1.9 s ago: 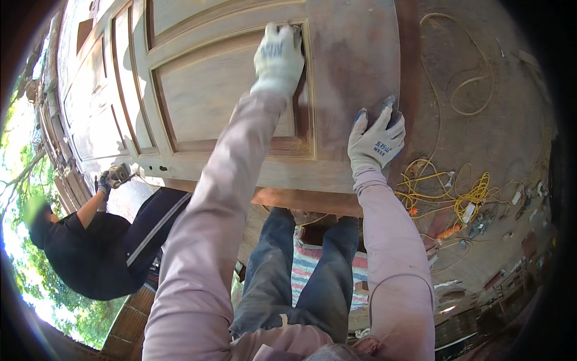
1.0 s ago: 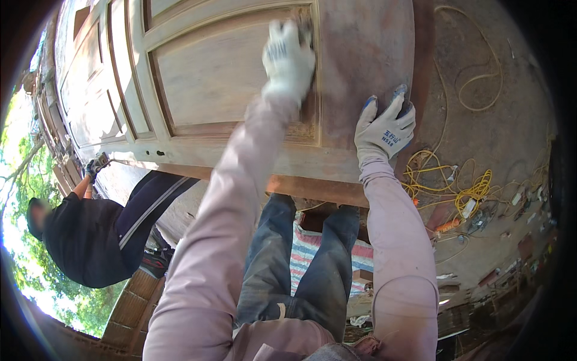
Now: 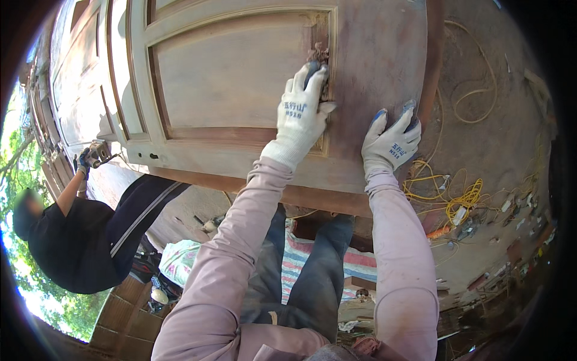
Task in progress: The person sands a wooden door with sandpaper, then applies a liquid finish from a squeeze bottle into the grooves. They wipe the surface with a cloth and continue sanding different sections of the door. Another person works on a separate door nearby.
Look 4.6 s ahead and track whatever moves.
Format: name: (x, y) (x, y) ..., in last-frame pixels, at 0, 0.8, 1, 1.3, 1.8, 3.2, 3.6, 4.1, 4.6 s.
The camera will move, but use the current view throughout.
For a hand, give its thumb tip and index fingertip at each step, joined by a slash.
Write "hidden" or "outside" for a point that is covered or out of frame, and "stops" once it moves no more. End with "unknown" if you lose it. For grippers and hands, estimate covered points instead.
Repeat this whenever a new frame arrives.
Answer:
crumpled brown cloth wad: (318, 58) (323, 27) (316, 128) (327, 148) (327, 125) (158, 77) (170, 136) (167, 122) (163, 109)
left hand: (328, 90)/(324, 71) (325, 50)/(322, 38) (320, 122)/(319, 111) (330, 158)/(327, 145) (335, 117)/(338, 106) (164, 75)/(155, 74) (173, 122)/(167, 121) (166, 108)/(161, 107) (161, 97)/(156, 95)
right hand: (382, 113)/(412, 105) (379, 114)/(410, 105) (379, 113)/(410, 105) (379, 114)/(411, 105) (377, 113)/(408, 104) (395, 113)/(421, 106) (399, 115)/(423, 108) (395, 121)/(418, 115) (396, 120)/(419, 112)

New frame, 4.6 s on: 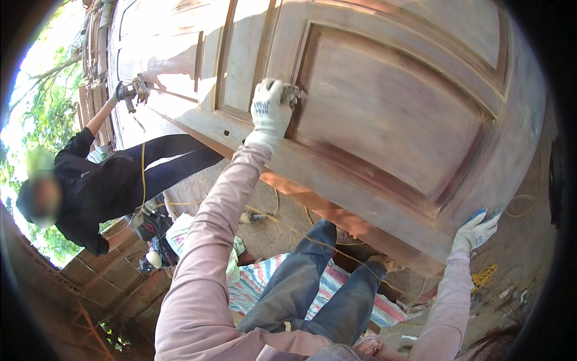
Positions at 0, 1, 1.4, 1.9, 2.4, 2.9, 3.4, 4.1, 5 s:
crumpled brown cloth wad: (291, 95) (284, 142) (315, 56) (319, 41) (303, 68) (299, 100) (296, 122) (319, 36) (339, 116)
left hand: (294, 79)/(289, 74) (278, 129)/(278, 124) (305, 68)/(307, 60) (300, 51)/(303, 43) (296, 67)/(295, 63) (291, 87)/(290, 83) (287, 102)/(289, 100) (305, 51)/(302, 49) (316, 101)/(317, 87)

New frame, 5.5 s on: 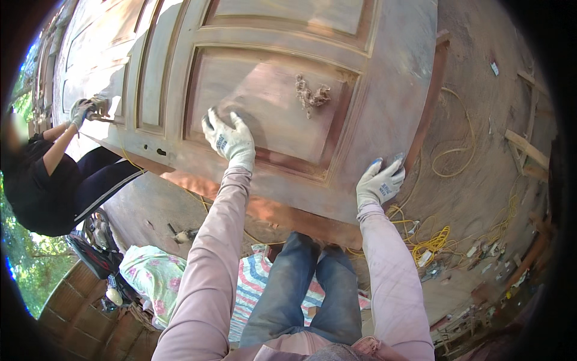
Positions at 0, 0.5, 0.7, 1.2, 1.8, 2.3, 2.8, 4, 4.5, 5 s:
crumpled brown cloth wad: (311, 95) (311, 95) (311, 95) (264, 58) (270, 58) (278, 61) (283, 60) hidden (286, 54) (334, 72)
left hand: (235, 110)/(215, 106) (240, 107)/(218, 115) stops
right hand: (378, 161)/(402, 157) (384, 162)/(407, 159) (338, 130)/(360, 108) (284, 68)/(274, 61) (275, 67)/(265, 62) (281, 67)/(271, 62) (292, 65)/(276, 58) (257, 51)/(244, 46) (301, 57)/(289, 55) (343, 75)/(332, 67)

